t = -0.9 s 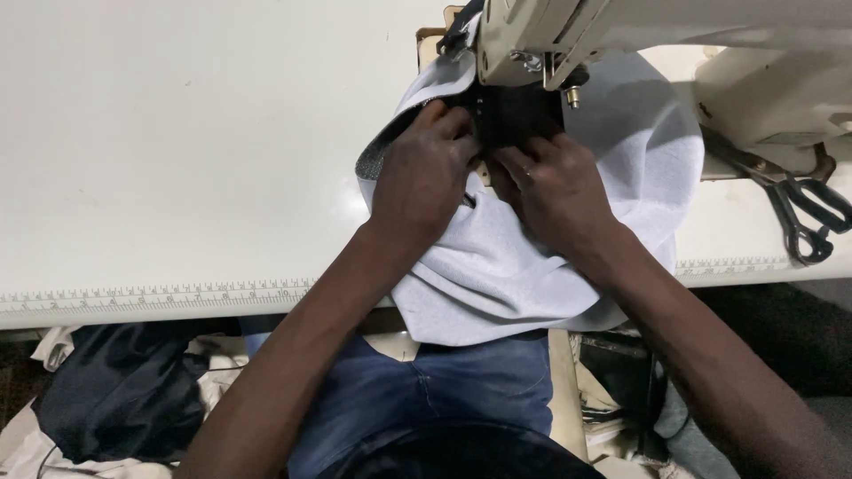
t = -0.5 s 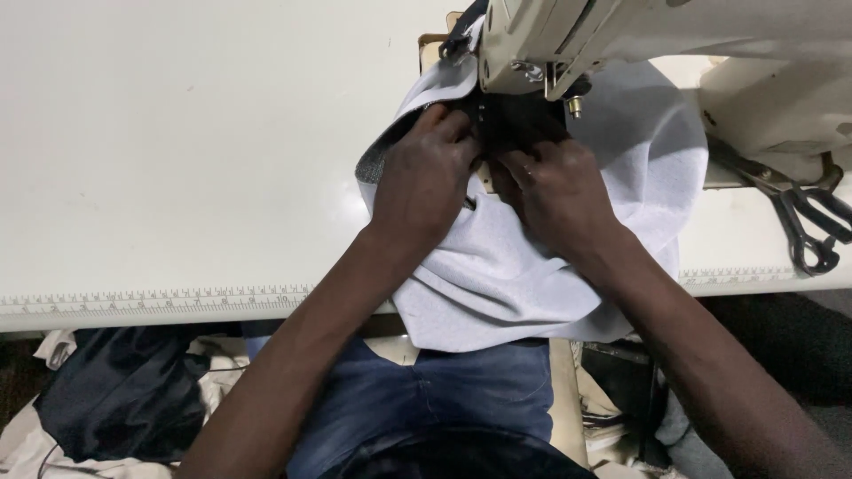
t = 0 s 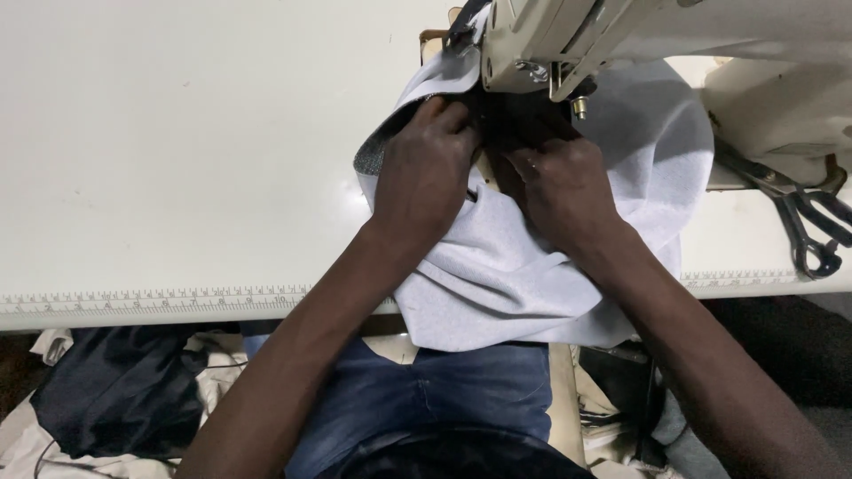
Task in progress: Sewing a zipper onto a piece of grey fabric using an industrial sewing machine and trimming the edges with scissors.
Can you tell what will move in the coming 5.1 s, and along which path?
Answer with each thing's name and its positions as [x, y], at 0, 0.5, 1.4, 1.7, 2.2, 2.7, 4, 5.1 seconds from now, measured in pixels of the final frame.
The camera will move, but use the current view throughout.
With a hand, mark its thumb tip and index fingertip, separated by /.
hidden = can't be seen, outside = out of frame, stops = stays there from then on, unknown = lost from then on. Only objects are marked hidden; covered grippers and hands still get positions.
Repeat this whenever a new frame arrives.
grey fabric with dark zipper: [535, 262] [536, 262] [538, 263] [537, 263] [532, 261] [531, 263] [536, 229] [541, 229]
beige sewing machine reverse lever: [803, 149] [803, 149] [803, 149] [803, 149] [803, 149] [803, 149] [847, 144] [799, 172]
left hand: [471, 139]/[473, 143] [471, 138]/[474, 142] [477, 138]/[478, 138] [475, 138]/[477, 136] [475, 135]/[470, 142] [480, 134]/[472, 141] [479, 145]/[496, 132] [457, 165]/[481, 152]
right hand: [512, 163]/[517, 166] [504, 156]/[520, 168] [509, 157]/[525, 168] [511, 160]/[524, 170] [500, 147]/[507, 150] [498, 152]/[519, 164] outside [828, 182]/[802, 187]

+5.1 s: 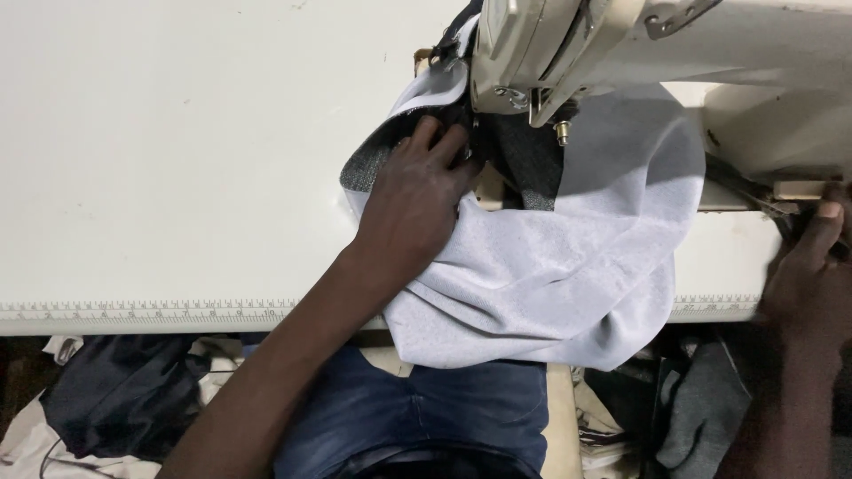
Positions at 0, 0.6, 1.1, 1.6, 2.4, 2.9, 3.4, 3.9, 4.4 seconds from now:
beige sewing machine reverse lever: [805, 190] [804, 189] [804, 189] [804, 190] [806, 190] [807, 172] stops
left hand: [450, 180]/[474, 167] [447, 184]/[473, 173] [447, 193]/[470, 183] [450, 199]/[476, 184] stops
right hand: [833, 202]/[809, 206] [831, 205]/[802, 220] [831, 203]/[795, 225] [832, 207]/[806, 207] [830, 204]/[807, 213] [815, 219]/[801, 229] [834, 211]/[802, 210] [829, 212]/[809, 230] unknown

